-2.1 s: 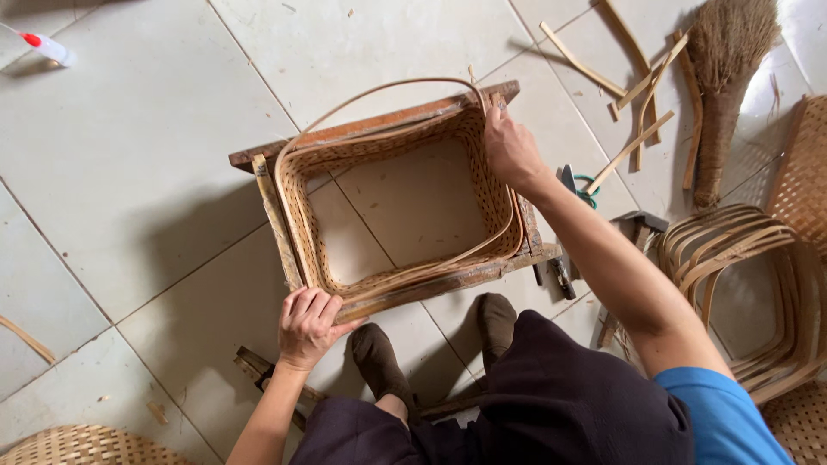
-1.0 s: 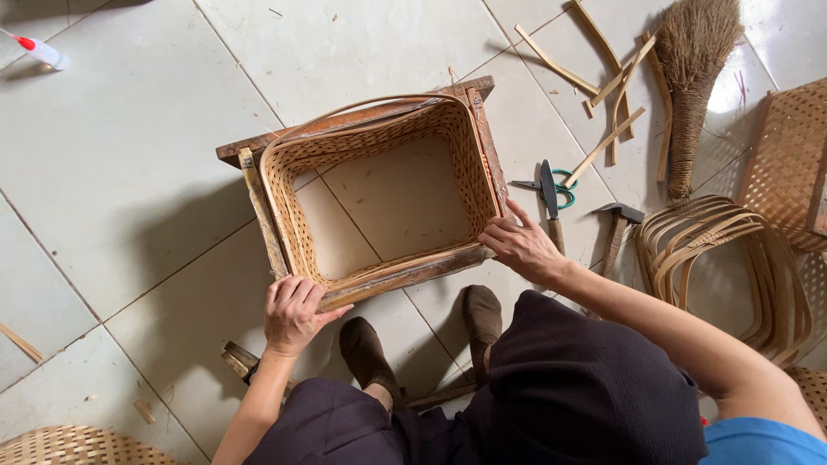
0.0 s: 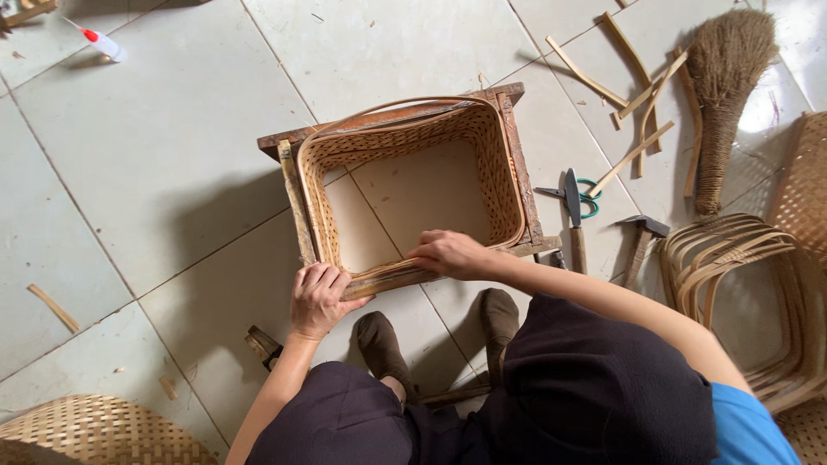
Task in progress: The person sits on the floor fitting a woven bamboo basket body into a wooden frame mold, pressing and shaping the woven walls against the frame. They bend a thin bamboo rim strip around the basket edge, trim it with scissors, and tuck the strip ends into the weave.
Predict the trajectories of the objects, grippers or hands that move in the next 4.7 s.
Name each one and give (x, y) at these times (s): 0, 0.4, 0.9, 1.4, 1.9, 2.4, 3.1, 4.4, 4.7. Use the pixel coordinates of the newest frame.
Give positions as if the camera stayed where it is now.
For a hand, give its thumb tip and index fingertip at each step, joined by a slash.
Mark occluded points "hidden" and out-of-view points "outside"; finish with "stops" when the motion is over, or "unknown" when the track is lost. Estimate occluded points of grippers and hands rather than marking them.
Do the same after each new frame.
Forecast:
thin bamboo rim strip: (401, 102) (400, 101) (401, 98) (400, 101) (401, 116) (402, 121) (402, 132) (401, 166) (407, 176)
wooden frame mold with woven basket: (404, 196) (406, 197) (402, 195) (406, 187) (413, 207) (415, 209) (416, 211) (404, 220) (406, 222)
left hand: (366, 300)/(345, 280) (368, 299)/(346, 279) (376, 289)/(349, 272) (384, 283)/(360, 265) (389, 302)/(363, 288) (387, 315)/(362, 299) (386, 318)/(359, 306) (396, 176)/(413, 143) (416, 174)/(426, 162)
right hand: (418, 264)/(416, 258) (436, 271)/(430, 238) (518, 253)/(510, 236) (502, 246)/(516, 225) (522, 274)/(521, 265) (325, 244)/(336, 238) (404, 130)/(393, 132) (419, 187)/(406, 169) (518, 197)/(533, 184)

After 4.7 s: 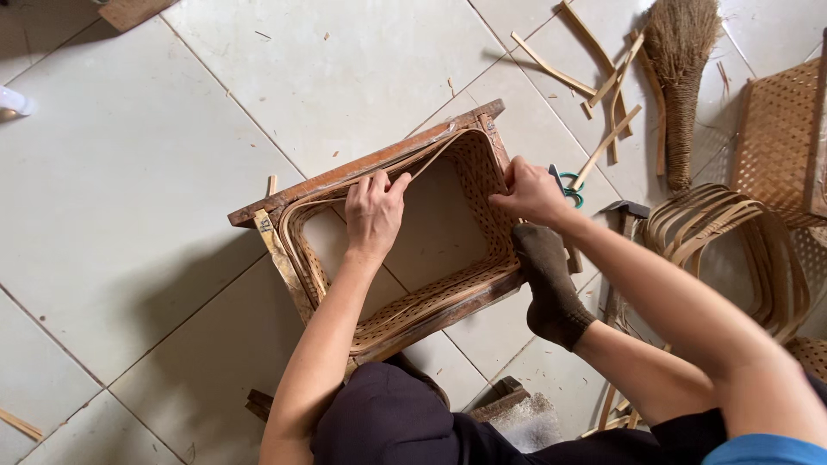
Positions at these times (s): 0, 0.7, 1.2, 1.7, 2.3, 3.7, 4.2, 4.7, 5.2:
thin bamboo rim strip: (385, 191) (389, 196) (384, 187) (379, 185) (371, 207) (376, 191) (371, 189) (368, 198) (373, 197)
left hand: (395, 188)/(404, 175) (408, 197)/(403, 194) (408, 187)/(401, 182) (396, 194)/(390, 190) (388, 211)/(383, 208) (411, 185)/(377, 154) (407, 184)/(371, 162) (383, 209)/(379, 179) (386, 210)/(385, 183)
right hand: (501, 197)/(513, 182) (499, 179)/(502, 175) (534, 198)/(543, 195) (515, 273)/(506, 258) (471, 181)/(461, 139) (382, 330)/(391, 317) (381, 334)/(385, 320) (540, 201)/(545, 177) (537, 217)/(544, 188)

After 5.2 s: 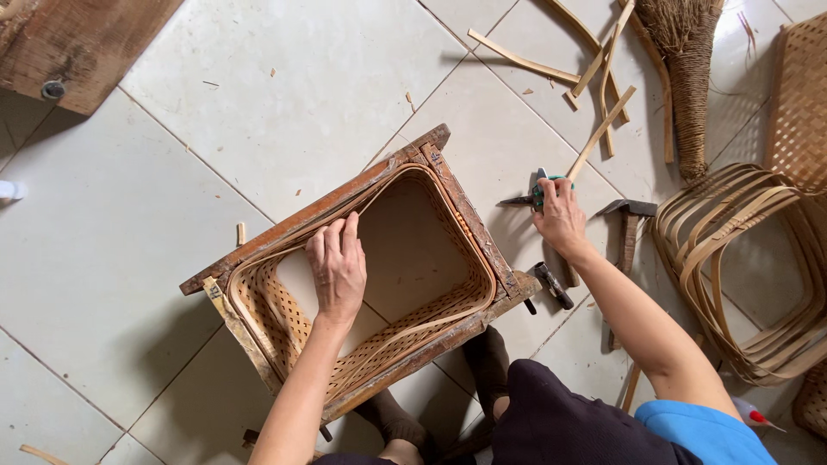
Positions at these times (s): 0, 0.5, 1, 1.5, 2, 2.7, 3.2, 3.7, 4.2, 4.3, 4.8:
green-handled scissors: (539, 195) (546, 193) (510, 167) (420, 153) (417, 159) (418, 165) (413, 171) (410, 173) (403, 177) stops
left hand: (358, 239)/(351, 214) (359, 247)/(354, 216) (364, 244)/(359, 214) (364, 250)/(363, 217) (366, 251)/(366, 220) (359, 244)/(362, 217) stops
right hand: (538, 215)/(541, 184) (554, 201)/(549, 185) (501, 180)/(520, 162) (438, 167)/(428, 128) (431, 164)/(426, 135) (433, 174)/(421, 143) (423, 177)/(416, 145) (406, 160)/(411, 151) (404, 181)/(407, 156) (401, 175)/(408, 156) (392, 176)/(398, 159)

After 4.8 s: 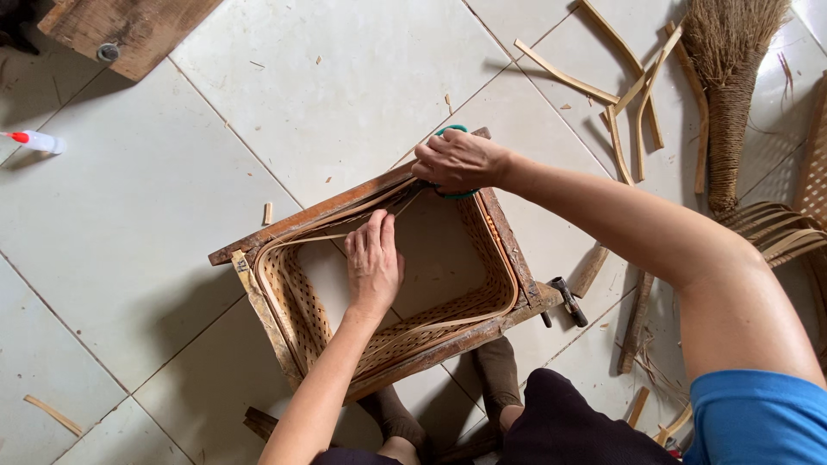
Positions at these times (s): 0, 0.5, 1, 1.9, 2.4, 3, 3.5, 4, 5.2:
green-handled scissors: (435, 182) (435, 183) (429, 187) (433, 184) (432, 182) (421, 191) (415, 195) (411, 192) (399, 203)
right hand: (423, 179)/(432, 163) (432, 176)/(435, 160) (424, 187)/(431, 165) (438, 197)/(439, 165) (432, 191)/(432, 159) (421, 194)/(422, 170) (415, 194)/(417, 171) (413, 191)/(411, 168) (393, 202)/(399, 184)

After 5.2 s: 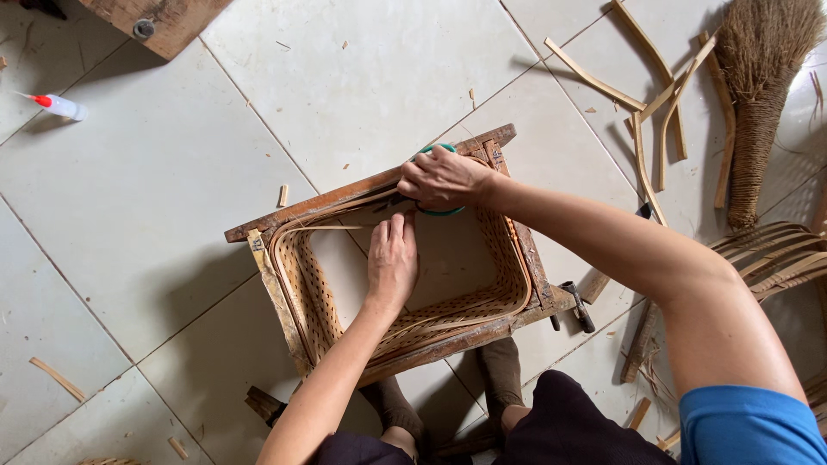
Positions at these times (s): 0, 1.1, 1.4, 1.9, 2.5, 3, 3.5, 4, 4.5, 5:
green-handled scissors: (416, 198) (415, 199) (411, 201) (407, 206) (398, 208) (390, 213) (465, 158) (554, 186) (566, 203) (566, 203)
left hand: (399, 240)/(403, 215) (405, 244)/(407, 221) (398, 246)/(406, 214) (409, 258)/(405, 236) (410, 263)/(410, 252) (411, 266)/(406, 258) (396, 226)/(401, 211) (406, 214)/(405, 207) stops
right hand: (410, 196)/(418, 178) (405, 201)/(406, 175) (405, 204)/(401, 177) (395, 197)/(394, 180) (381, 201)/(380, 180) (366, 209)/(372, 191) (456, 150)/(466, 126) (535, 174)/(547, 157) (498, 184)/(489, 153) (496, 186)/(488, 155)

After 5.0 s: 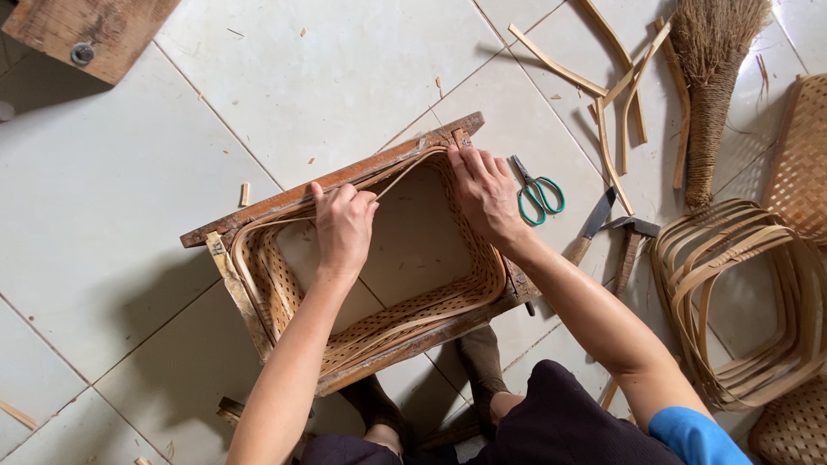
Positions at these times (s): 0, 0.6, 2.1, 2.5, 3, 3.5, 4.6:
thin bamboo rim strip: (353, 209) (356, 210) (363, 196) (357, 203) (351, 199) (349, 193) (360, 183)
left hand: (376, 205)/(373, 198) (414, 331)/(412, 321) (304, 349)/(304, 353) outside/(454, 428) (393, 199)/(353, 154) (392, 189)/(352, 164) (410, 327)/(414, 291)
right hand: (464, 175)/(454, 144) (501, 293)/(506, 288) (396, 326)/(390, 316) (396, 330)/(392, 318) (377, 343)/(373, 332) (375, 342)/(386, 332) (396, 267)/(402, 262)

